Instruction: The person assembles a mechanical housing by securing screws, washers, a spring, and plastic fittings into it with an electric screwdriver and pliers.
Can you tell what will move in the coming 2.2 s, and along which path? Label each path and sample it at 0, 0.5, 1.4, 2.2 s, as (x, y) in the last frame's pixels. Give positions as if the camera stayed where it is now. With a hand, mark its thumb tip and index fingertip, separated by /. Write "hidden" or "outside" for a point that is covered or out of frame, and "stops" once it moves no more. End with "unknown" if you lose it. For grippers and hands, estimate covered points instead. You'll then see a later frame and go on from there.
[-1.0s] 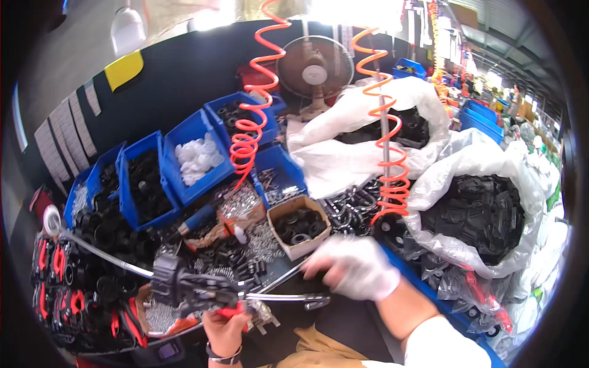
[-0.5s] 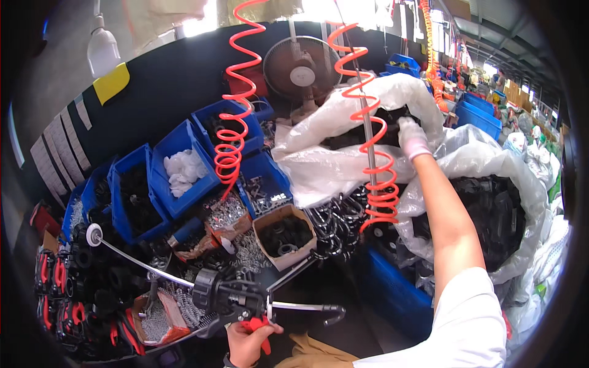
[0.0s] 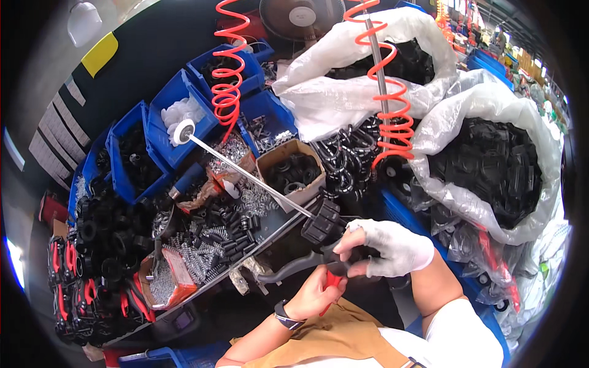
caulking gun assembly with black housing, red trigger and metal rod: (329, 237) (318, 252) (285, 259) (290, 269)
left hand: (343, 288)/(344, 275) (332, 282)/(331, 296) (298, 275)/(276, 248) (290, 294)/(307, 259)
right hand: (353, 277)/(339, 254) (343, 259)/(360, 218) (383, 252)/(384, 247) (306, 260)/(302, 253)

